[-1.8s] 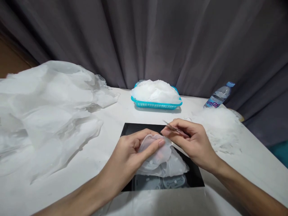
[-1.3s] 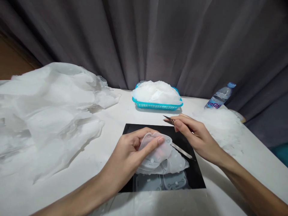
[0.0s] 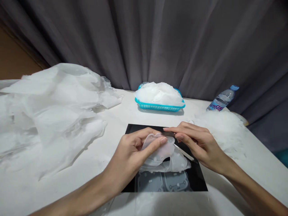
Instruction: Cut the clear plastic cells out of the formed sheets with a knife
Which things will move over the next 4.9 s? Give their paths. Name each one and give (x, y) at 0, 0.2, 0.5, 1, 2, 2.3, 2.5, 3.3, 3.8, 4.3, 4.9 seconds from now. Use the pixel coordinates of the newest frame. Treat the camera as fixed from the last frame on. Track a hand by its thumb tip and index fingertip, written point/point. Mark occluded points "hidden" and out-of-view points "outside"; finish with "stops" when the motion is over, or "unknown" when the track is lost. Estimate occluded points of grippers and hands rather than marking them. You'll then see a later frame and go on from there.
pink-handled thread snips: (173, 134) (173, 134) (173, 134) (175, 133) (173, 134) (176, 132) (178, 120) (180, 125) (184, 126) stops
formed clear plastic sheet: (163, 174) (163, 174) (163, 173) (162, 174) (164, 173) (164, 173) (164, 174) (164, 167) (164, 166) (164, 164) (166, 162)
clear plastic cell: (158, 149) (158, 149) (158, 148) (158, 148) (158, 148) (158, 148) (158, 147) (153, 139) (151, 132) (135, 120) (143, 125)
left hand: (166, 138)/(166, 145) (167, 138)/(166, 145) (166, 139)/(166, 146) (165, 138)/(165, 146) (166, 138)/(165, 146) (167, 139)/(168, 145) (167, 137)/(168, 143) (161, 127)/(159, 133) (159, 129)/(150, 123) (141, 114)/(136, 119) (152, 125)/(146, 119)
right hand: (176, 136)/(163, 130) (175, 136)/(162, 130) (175, 136)/(162, 131) (178, 134)/(165, 129) (175, 135)/(162, 130) (178, 131)/(167, 133) (181, 119)/(175, 126) (174, 124)/(173, 121) (165, 137)/(159, 135) (165, 137)/(162, 141) (162, 133)/(155, 121)

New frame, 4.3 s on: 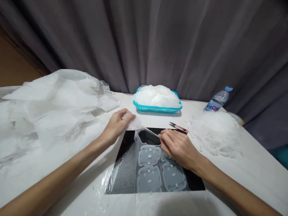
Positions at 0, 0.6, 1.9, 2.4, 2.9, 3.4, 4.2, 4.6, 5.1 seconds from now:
white craft knife: (180, 153) (180, 153) (180, 153) (180, 153) (180, 153) (180, 153) (207, 154) (194, 137) (189, 137)
clear plastic cell: (134, 123) (141, 128) (148, 135) (155, 137) (176, 85) hidden hidden hidden hidden
left hand: (140, 117)/(135, 122) (150, 127)/(145, 121) (153, 127)/(150, 127) (156, 132)/(154, 130) (155, 151)/(155, 131) (151, 147)/(154, 130) (163, 161)/(165, 138) (166, 148)/(166, 138) (168, 144)/(167, 133)
right hand: (163, 139)/(160, 142) (160, 135)/(153, 123) (158, 130)/(156, 124) (162, 130)/(162, 132) (179, 82)/(177, 85) (178, 97)/(176, 101) (211, 159)/(214, 160) (177, 133)/(176, 136) (174, 139)/(173, 140)

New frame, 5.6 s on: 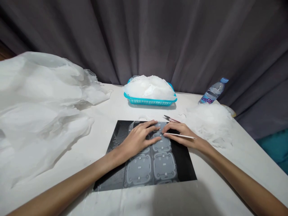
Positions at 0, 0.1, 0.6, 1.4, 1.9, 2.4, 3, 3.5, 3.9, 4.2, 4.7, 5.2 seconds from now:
white craft knife: (180, 136) (180, 136) (179, 143) (200, 109) (188, 121) (179, 139) stops
clear plastic cell: (161, 127) (161, 127) (161, 127) (170, 113) (156, 137) (154, 127) (151, 129) (144, 124) (149, 124) (154, 127) (163, 127) (162, 133)
left hand: (160, 139)/(159, 129) (160, 138)/(159, 129) (160, 139)/(160, 129) (161, 135)/(154, 111) (161, 143)/(161, 128) (156, 129)/(158, 122) (158, 125)/(153, 128) (147, 113)/(143, 119) (153, 120)/(150, 120) (158, 128)/(155, 127) (157, 130)/(160, 130) (161, 130)/(156, 124)
right hand: (165, 134)/(164, 135) (165, 135)/(164, 136) (166, 136)/(164, 137) (179, 108)/(180, 110) (176, 120)/(175, 121) (162, 132)/(159, 125) (162, 129)/(160, 132) (162, 133)/(160, 135) (166, 120)/(163, 115) (163, 129)/(161, 129) (167, 130)/(165, 127) (167, 128)/(166, 125)

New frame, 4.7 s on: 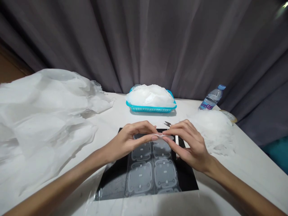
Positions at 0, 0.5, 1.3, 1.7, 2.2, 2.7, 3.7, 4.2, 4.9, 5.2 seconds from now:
white craft knife: (177, 145) (177, 145) (177, 145) (177, 145) (177, 145) (177, 145) (177, 145) (177, 145) (171, 141) (181, 151)
formed clear plastic sheet: (153, 163) (153, 163) (153, 163) (153, 163) (153, 163) (153, 163) (151, 164) (149, 162) (147, 171) (148, 170)
clear plastic cell: (160, 136) (159, 142) (159, 135) (158, 134) (159, 137) (159, 136) (177, 83) hidden hidden hidden
left hand: (157, 138)/(160, 138) (160, 137)/(156, 132) (158, 136)/(154, 122) (158, 134)/(154, 122) (158, 137)/(154, 121) (157, 136)/(154, 120) (163, 162)/(160, 141) (157, 159)/(158, 136) (159, 161)/(163, 137) (160, 160)/(162, 135)
right hand: (166, 137)/(164, 134) (166, 136)/(165, 133) (170, 132)/(171, 125) (169, 135)/(169, 128) (161, 155)/(164, 131) (160, 155)/(163, 124) (182, 85)/(183, 77) (171, 96)/(170, 95) (178, 144)/(170, 139) (179, 145)/(166, 144)

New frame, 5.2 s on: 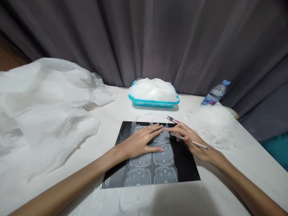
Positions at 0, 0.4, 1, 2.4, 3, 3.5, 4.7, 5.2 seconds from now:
white craft knife: (190, 141) (187, 146) (184, 146) (186, 131) (204, 115) (187, 132) hidden (180, 144)
formed clear plastic sheet: (152, 161) (153, 160) (154, 159) (154, 160) (154, 161) (155, 158) stops
clear plastic cell: (162, 136) (162, 136) (162, 136) (167, 122) (162, 128) (161, 127) (164, 130) (163, 133)
left hand: (164, 152)/(165, 129) (164, 151)/(166, 133) (164, 149)/(166, 134) (165, 149)/(163, 120) (165, 126)/(160, 129) (167, 125)/(163, 127) (170, 126)/(166, 127) (170, 128)/(166, 128)
right hand: (184, 137)/(169, 136) (170, 145)/(169, 145) (168, 144)/(167, 145) (177, 119)/(172, 115) (181, 114)/(179, 120) (169, 122)/(169, 125) (176, 116)/(173, 122) (175, 121)/(176, 121)

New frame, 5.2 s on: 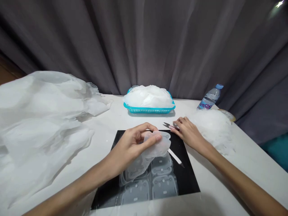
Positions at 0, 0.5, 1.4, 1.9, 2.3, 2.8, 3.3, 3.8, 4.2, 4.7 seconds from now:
pink-handled thread snips: (174, 127) (175, 122) (169, 132) stops
left hand: (164, 138)/(160, 138) (162, 138)/(158, 142) (161, 139)/(157, 144) (161, 139)/(157, 144) (162, 140)/(159, 144) (162, 139)/(157, 143) (161, 139)/(158, 139) (161, 137)/(159, 139) stops
right hand: (172, 127)/(173, 128) (179, 118)/(174, 127) (173, 133)/(162, 126) (172, 134)/(161, 126) (171, 135)/(160, 125) (172, 133)/(162, 126) stops

